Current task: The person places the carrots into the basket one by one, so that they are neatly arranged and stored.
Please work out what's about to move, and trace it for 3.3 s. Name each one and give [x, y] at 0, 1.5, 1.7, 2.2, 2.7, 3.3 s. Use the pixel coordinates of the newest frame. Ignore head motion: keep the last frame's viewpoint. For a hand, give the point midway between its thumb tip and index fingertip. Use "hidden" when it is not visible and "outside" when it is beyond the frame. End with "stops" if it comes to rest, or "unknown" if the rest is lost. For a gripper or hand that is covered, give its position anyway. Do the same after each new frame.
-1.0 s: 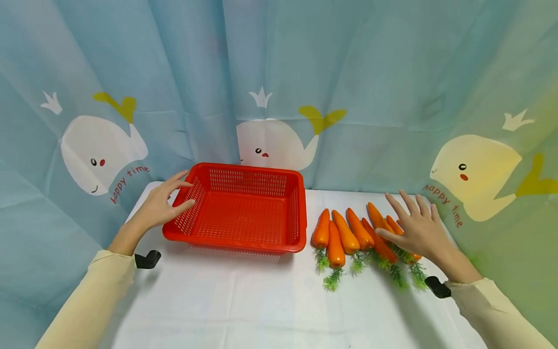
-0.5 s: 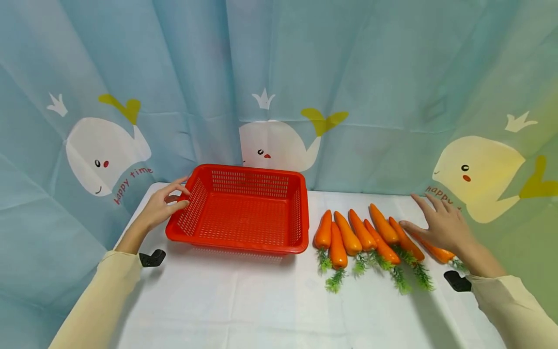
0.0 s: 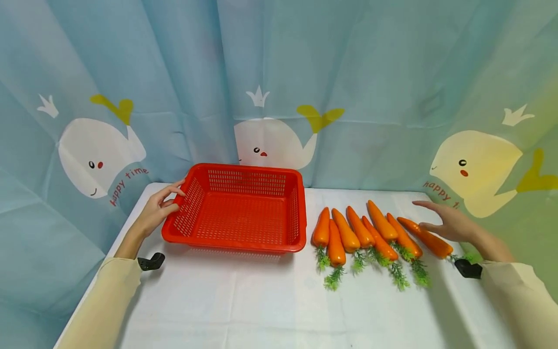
orange carrot with green leaves: [428, 239] [424, 240] [428, 237] [429, 216] [413, 198] [346, 180]
right hand: [426, 216] [425, 238] [431, 234] [431, 211] [419, 193] [351, 174]

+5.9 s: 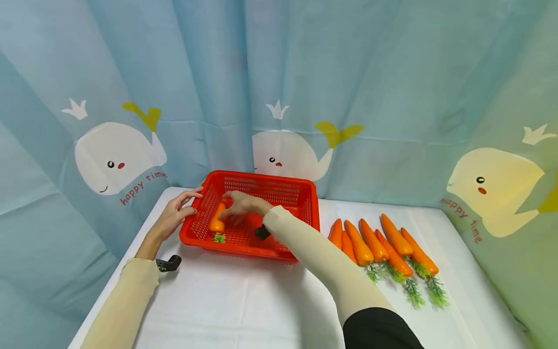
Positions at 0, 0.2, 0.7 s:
right hand: [231, 208] [242, 204] [271, 204]

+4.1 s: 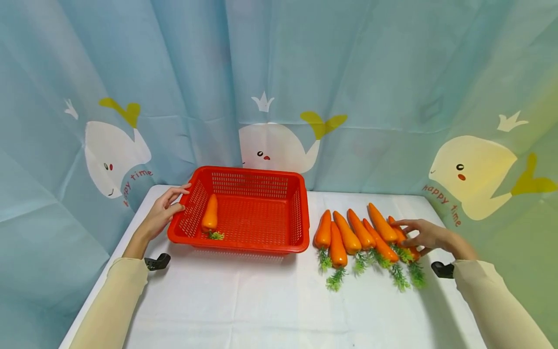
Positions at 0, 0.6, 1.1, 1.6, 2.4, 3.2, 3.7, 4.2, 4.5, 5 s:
orange carrot with green leaves: [404, 239] [404, 239] [408, 239] [424, 225] [403, 203] [319, 183] [277, 183] [246, 196] [236, 201] [230, 209]
right hand: [407, 235] [407, 236] [410, 236] [426, 221] [409, 199] [325, 179] [282, 182] [251, 194] [241, 200] [234, 206]

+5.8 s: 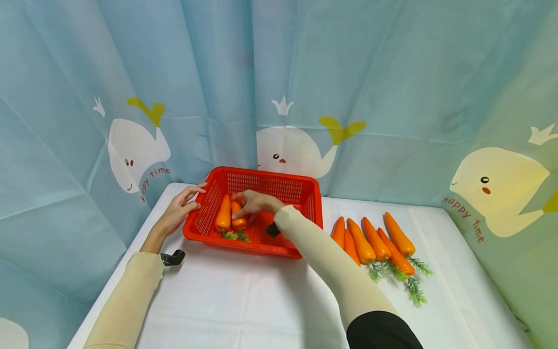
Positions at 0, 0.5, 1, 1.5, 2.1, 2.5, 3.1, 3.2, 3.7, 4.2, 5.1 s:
right hand: [242, 210] [241, 210] [245, 208] [258, 203] [280, 195] [311, 191] [381, 193] [391, 195] [414, 205] [411, 212] [405, 230]

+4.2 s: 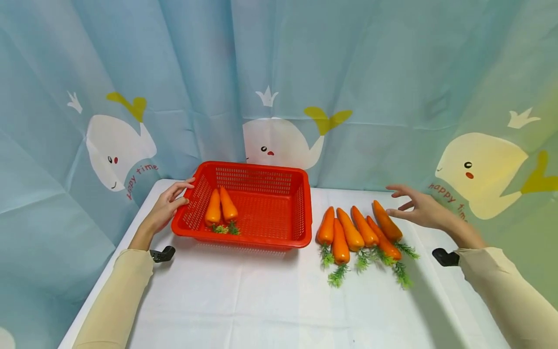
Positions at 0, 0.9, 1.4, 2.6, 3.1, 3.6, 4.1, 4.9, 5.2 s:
orange carrot with green leaves: [387, 222] [387, 223] [386, 222] [389, 222] [404, 211] [418, 197] [411, 187] [338, 175] [309, 177]
right hand: [398, 200] [392, 218] [392, 219] [394, 219] [409, 208] [423, 194] [417, 184] [345, 171] [316, 173]

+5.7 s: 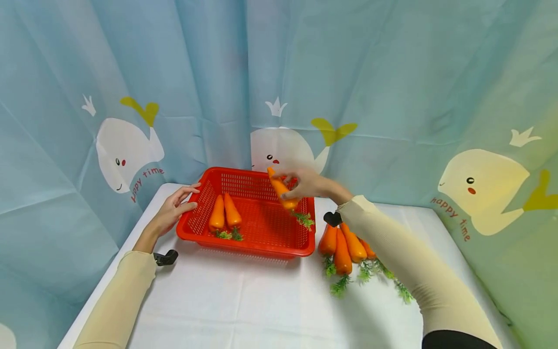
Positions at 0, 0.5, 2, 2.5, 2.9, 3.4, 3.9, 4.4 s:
orange carrot with green leaves: [282, 190] [259, 203] [240, 214] stops
right hand: [288, 189] [263, 200] [245, 211] [246, 211] [251, 211] [265, 202] [299, 187] [362, 195]

